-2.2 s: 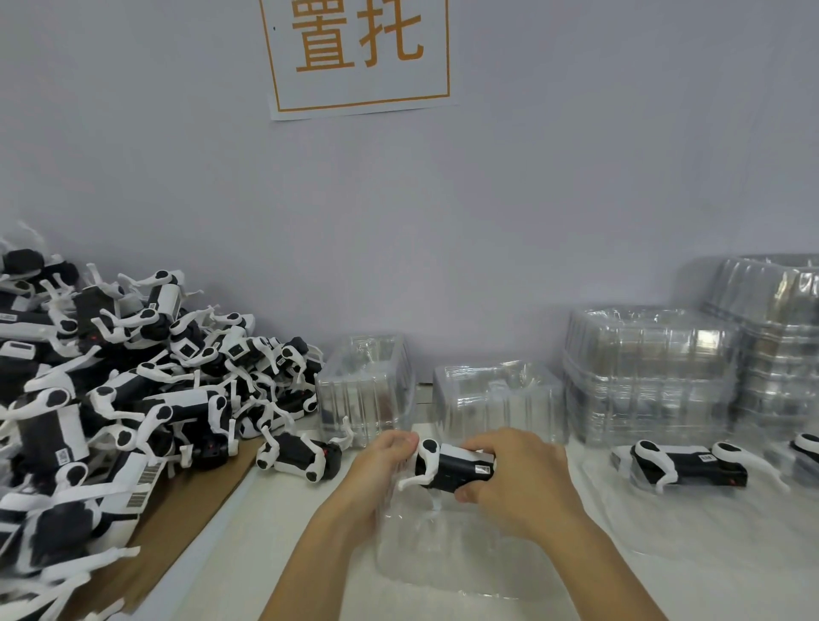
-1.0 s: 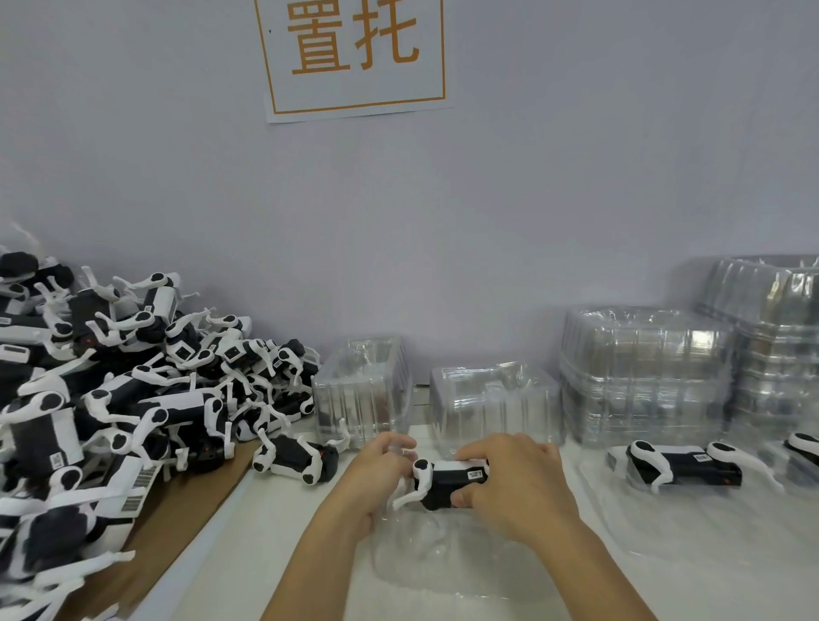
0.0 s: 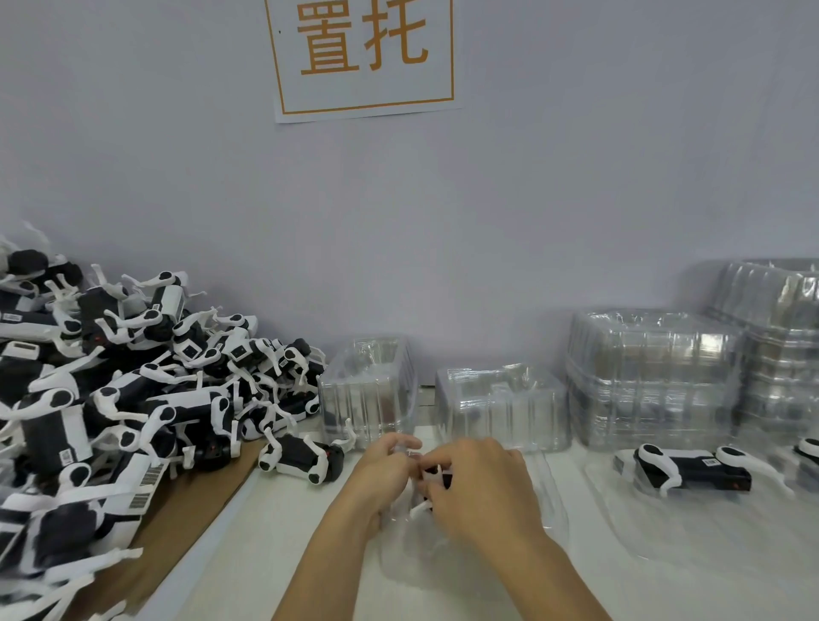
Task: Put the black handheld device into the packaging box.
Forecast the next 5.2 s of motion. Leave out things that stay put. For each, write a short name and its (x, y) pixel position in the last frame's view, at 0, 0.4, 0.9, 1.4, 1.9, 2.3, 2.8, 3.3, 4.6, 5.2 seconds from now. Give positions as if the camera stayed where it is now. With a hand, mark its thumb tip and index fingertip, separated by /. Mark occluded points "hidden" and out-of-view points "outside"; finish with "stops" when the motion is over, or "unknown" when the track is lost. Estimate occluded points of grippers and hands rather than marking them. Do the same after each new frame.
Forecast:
black and white robot dog toy: (448, 483) (442, 481) (440, 487) (471, 491) (471, 487) (471, 486) (458, 482) (462, 482) (478, 483) (471, 370)
clear plastic packaging tray: (468, 522) (468, 522) (468, 524) (471, 528) (473, 522) (473, 522) (472, 518) (472, 519) (483, 516) (488, 394)
left hand: (412, 478)/(422, 448) (415, 470)/(423, 447) (439, 468)/(428, 443) (437, 463)/(429, 442) (439, 458)/(426, 438) (439, 455)/(424, 437) (421, 433)/(426, 445) (418, 442)/(423, 444) (509, 531)/(485, 463) (509, 443)/(472, 360)
right hand: (415, 469)/(407, 457) (434, 474)/(428, 497) (434, 469)/(431, 439) (493, 474)/(500, 457) (500, 470)/(505, 458) (497, 469)/(505, 458) (425, 460)/(410, 448) (437, 464)/(419, 465) (503, 443)/(498, 458) (548, 366)/(543, 347)

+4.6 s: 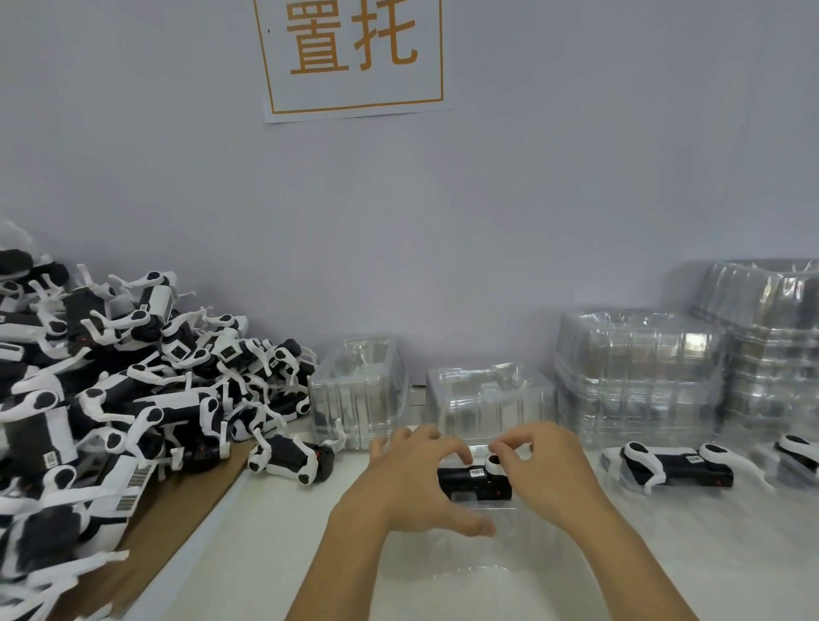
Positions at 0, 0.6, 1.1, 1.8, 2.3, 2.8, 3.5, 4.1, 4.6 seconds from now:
black and white robot dog toy: (466, 481) (459, 370) (461, 369) (403, 348) (403, 365) (405, 366) (459, 398) (455, 403) (478, 410)
clear plastic packaging tray: (471, 515) (476, 394) (477, 393) (397, 356) (388, 371) (393, 373) (451, 412) (455, 411) (489, 422)
left hand: (496, 529)/(474, 462) (496, 442)/(460, 360) (495, 441)/(455, 366) (377, 333)/(399, 344) (338, 361)/(408, 365) (344, 363)/(413, 371) (428, 379)/(457, 387) (445, 382)/(460, 381) (517, 471)/(479, 398)
right hand: (492, 442)/(486, 457) (534, 366)/(530, 347) (510, 372)/(528, 352) (505, 372)/(494, 352) (427, 408)/(424, 379) (427, 407)/(420, 381) (490, 358)/(482, 333) (523, 356)/(499, 350) (498, 385)/(543, 352)

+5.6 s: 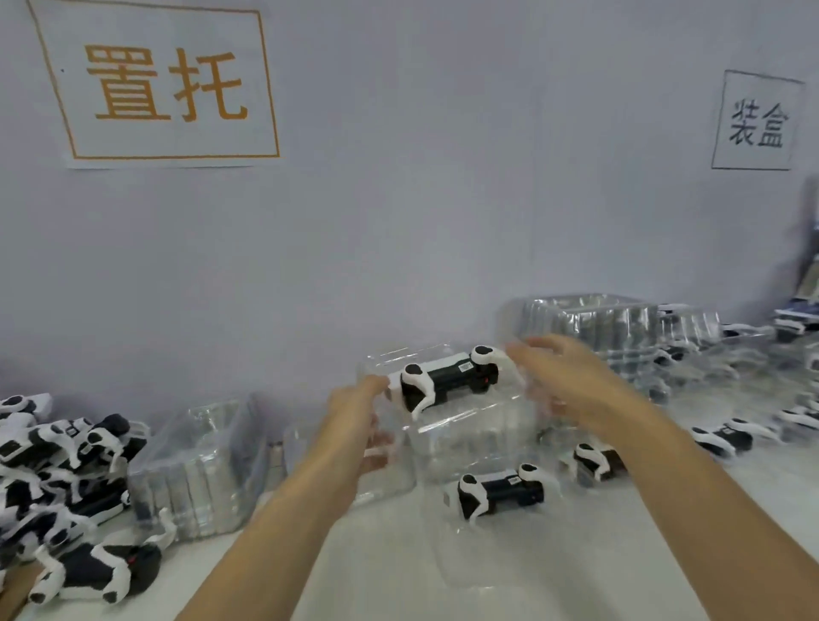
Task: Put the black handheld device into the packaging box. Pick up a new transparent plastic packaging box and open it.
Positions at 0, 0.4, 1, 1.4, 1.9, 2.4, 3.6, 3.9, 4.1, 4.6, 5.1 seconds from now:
black and white robot dog toy: (449, 379) (618, 393) (658, 389) (665, 400) (733, 397) (726, 399) hidden hidden hidden hidden hidden
clear plastic packaging tray: (454, 410) (627, 422) (666, 416) (678, 428) (738, 421) (724, 419) hidden hidden hidden hidden hidden
short stack of clear plastic trays: (348, 464) (348, 464) (348, 464) (348, 464) (348, 464) (348, 464) (286, 449) (297, 464) (303, 463) (290, 469) (281, 475)
left hand: (389, 386)/(387, 395) (570, 397)/(542, 395) (647, 404)/(589, 385) (671, 452)/(612, 398) (621, 469)/(602, 452) (503, 426)/(509, 430) (293, 470)/(287, 472) (297, 462)/(294, 460) (295, 459)/(301, 457) (287, 458)/(295, 462) (274, 469)/(286, 469)
right hand: (502, 338)/(518, 335) (669, 360)/(671, 373) (704, 374)/(709, 383) (717, 380)/(709, 381) (811, 382)/(794, 379) (745, 333)/(737, 315) (299, 412)/(300, 412) (318, 416)/(332, 403) (323, 418)/(338, 402) (316, 422)/(320, 421) (317, 426)/(310, 423)

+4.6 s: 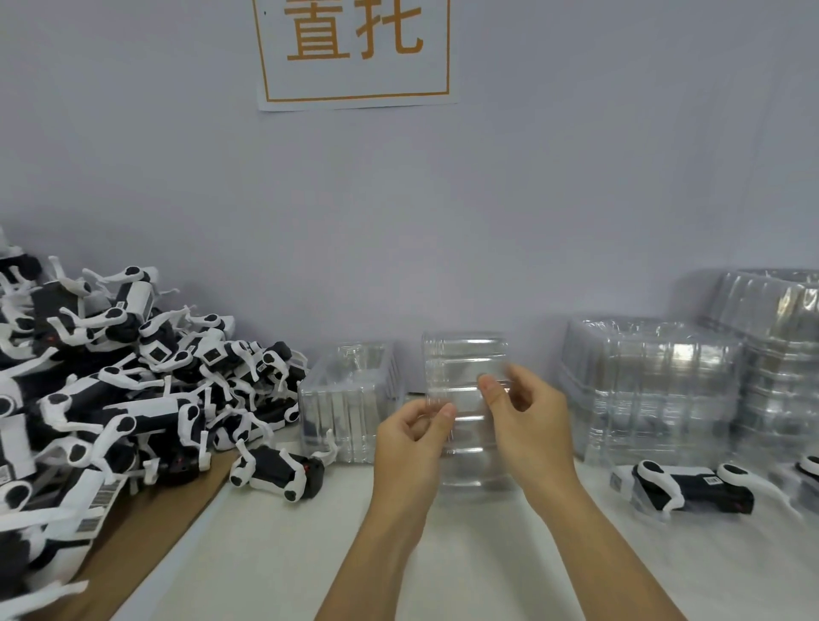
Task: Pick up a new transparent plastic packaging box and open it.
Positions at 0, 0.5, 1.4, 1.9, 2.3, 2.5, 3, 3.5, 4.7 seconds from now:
short stack of clear plastic trays: (467, 412) (460, 416) (463, 411) (445, 407) (469, 421) (483, 428) (504, 419) stops
clear plastic packaging tray: hidden hidden hidden (567, 357) (583, 325) (569, 333) (563, 332) (542, 340) (454, 381)
left hand: (450, 403)/(458, 408) (434, 412)/(447, 414) (430, 406)/(446, 410) (399, 414)/(412, 410) (432, 440)/(442, 440) (453, 454)/(465, 468) (506, 475)/(508, 449) (447, 379)/(473, 406) (374, 406)/(375, 381)
right hand: (481, 372)/(489, 371) (480, 377)/(475, 372) (483, 370)/(485, 356) (592, 323)/(575, 317) (648, 311)/(625, 298) (637, 316)/(616, 302) (630, 319)/(610, 308) (605, 329)/(582, 316) (556, 348)/(509, 351)

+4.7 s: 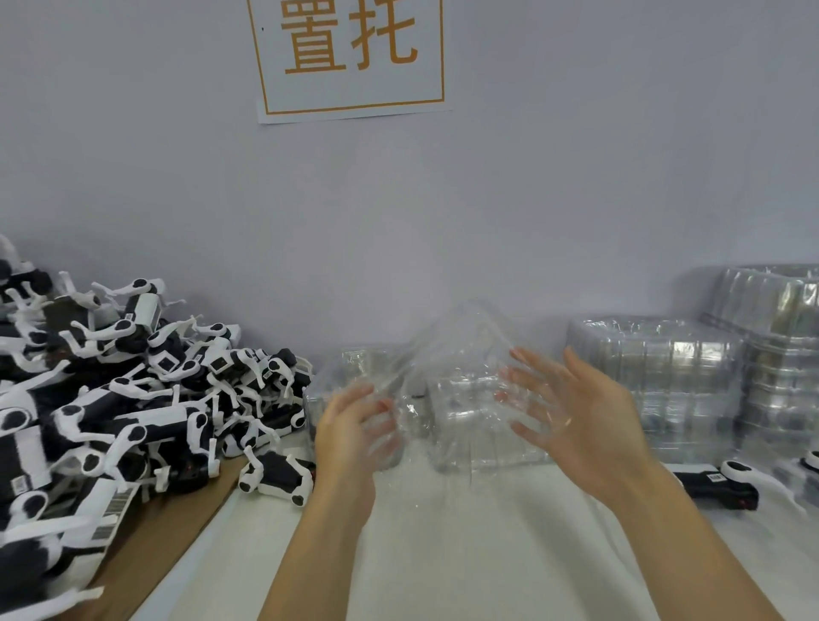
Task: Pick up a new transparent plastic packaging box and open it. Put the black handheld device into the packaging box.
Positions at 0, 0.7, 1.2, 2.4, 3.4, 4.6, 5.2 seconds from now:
clear plastic packaging tray: (454, 384) (478, 358) (455, 516) (459, 528) (459, 528) (448, 532) (449, 533)
black and white robot dog toy: (280, 476) (280, 476) (278, 472) (495, 380) (461, 416) (443, 473) (444, 479)
left hand: (377, 411)/(378, 386) (375, 397)/(389, 420) (314, 464)/(308, 452) (457, 410)/(485, 398) (376, 432)/(380, 419) (390, 441)/(400, 447) (398, 460)/(401, 447)
right hand: (555, 350)/(509, 353) (522, 318)/(507, 302) (377, 525)/(386, 465) (476, 382)/(463, 391) (466, 428)/(457, 395) (450, 484)/(429, 451) (449, 489)/(437, 468)

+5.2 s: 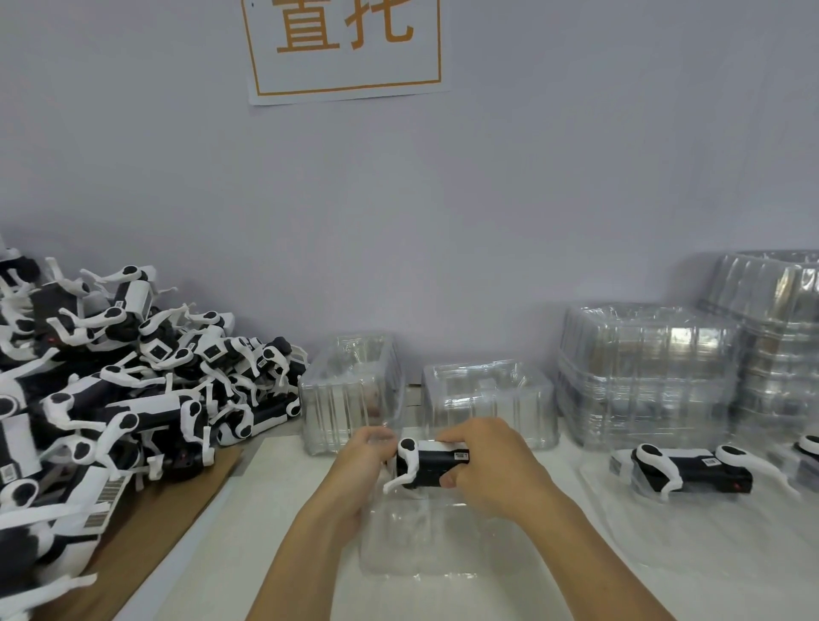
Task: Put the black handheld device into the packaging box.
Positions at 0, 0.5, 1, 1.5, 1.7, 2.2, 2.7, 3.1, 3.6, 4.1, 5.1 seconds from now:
black and white robot dog toy: (440, 465) (438, 468) (419, 473) (418, 468) (422, 468) (425, 478) (447, 469) (449, 468) (448, 468) (431, 471) (448, 471)
left hand: (395, 447)/(397, 434) (387, 471)/(399, 439) (381, 463)/(398, 439) (387, 474)/(398, 441) (388, 470)/(399, 440) (403, 460)/(395, 434) (404, 446)/(394, 433) (408, 445)/(395, 430) (411, 441)/(395, 428) (410, 446)/(398, 432) (400, 424)/(404, 404)
right hand: (445, 475)/(434, 454) (444, 479)/(435, 450) (386, 449)/(391, 434) (396, 473)/(391, 457) (394, 471)/(388, 457) (407, 451)/(405, 437) (477, 443)/(481, 437) (487, 441)/(489, 444) (505, 453)/(514, 465) (400, 454)/(393, 441) (466, 423)/(463, 443)

